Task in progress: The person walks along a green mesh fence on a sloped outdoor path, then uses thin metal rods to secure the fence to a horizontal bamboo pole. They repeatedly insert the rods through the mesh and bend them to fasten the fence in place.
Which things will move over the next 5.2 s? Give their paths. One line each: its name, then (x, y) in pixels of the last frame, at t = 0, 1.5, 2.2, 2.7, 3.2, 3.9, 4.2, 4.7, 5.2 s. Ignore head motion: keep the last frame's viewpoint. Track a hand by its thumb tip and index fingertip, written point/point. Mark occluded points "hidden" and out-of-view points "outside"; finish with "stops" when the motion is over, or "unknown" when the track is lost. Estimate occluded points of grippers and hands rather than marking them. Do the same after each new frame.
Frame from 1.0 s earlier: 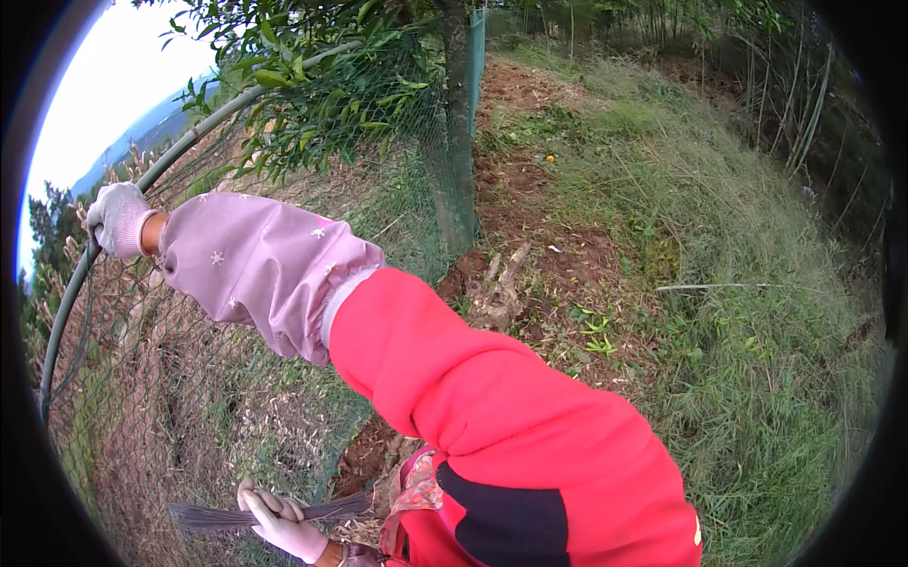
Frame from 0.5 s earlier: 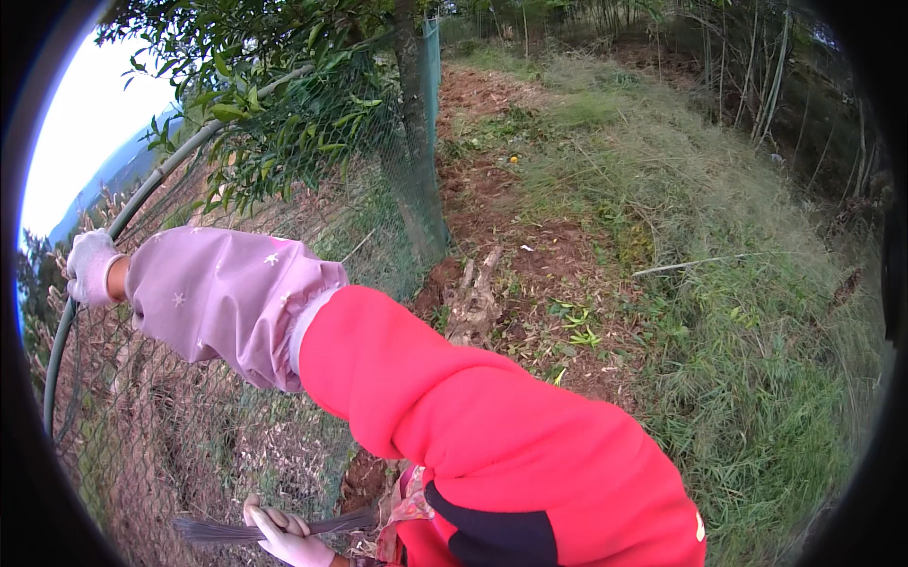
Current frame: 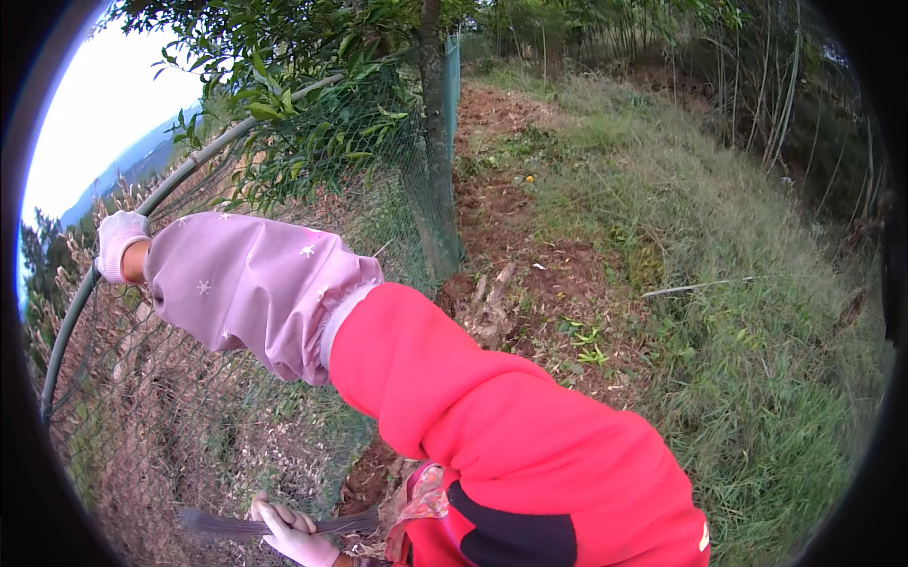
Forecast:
bundle of thin metal rods: (278, 526) (306, 547) (312, 551) (315, 547) (302, 537) (300, 514) (296, 509) (305, 512) (298, 525)
left hand: (258, 506)/(266, 502) (292, 526)/(298, 515) (297, 531)/(304, 523) (297, 529)/(303, 522) (286, 517)/(291, 507) (297, 489)/(296, 485) (298, 490)/(301, 486) (295, 486)/(302, 479) (285, 501)/(292, 495)
right hand: (104, 263)/(115, 247) (135, 195)/(140, 202) (129, 216)/(131, 235) (117, 229)/(120, 247) (115, 275)/(128, 267) (115, 256)/(117, 240) (119, 248)/(121, 232) (116, 260)/(118, 243) (110, 261)/(111, 247)

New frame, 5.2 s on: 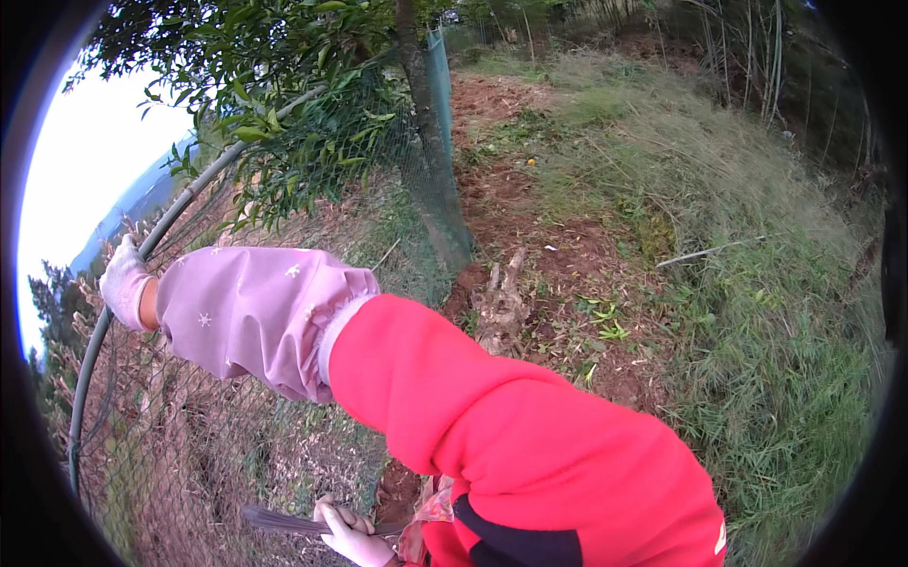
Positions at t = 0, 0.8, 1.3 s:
left hand: (315, 505)/(321, 498) (338, 506)/(335, 509) (331, 511)/(330, 505)
right hand: (124, 297)/(123, 284) (117, 293)/(116, 289) (130, 276)/(129, 269)

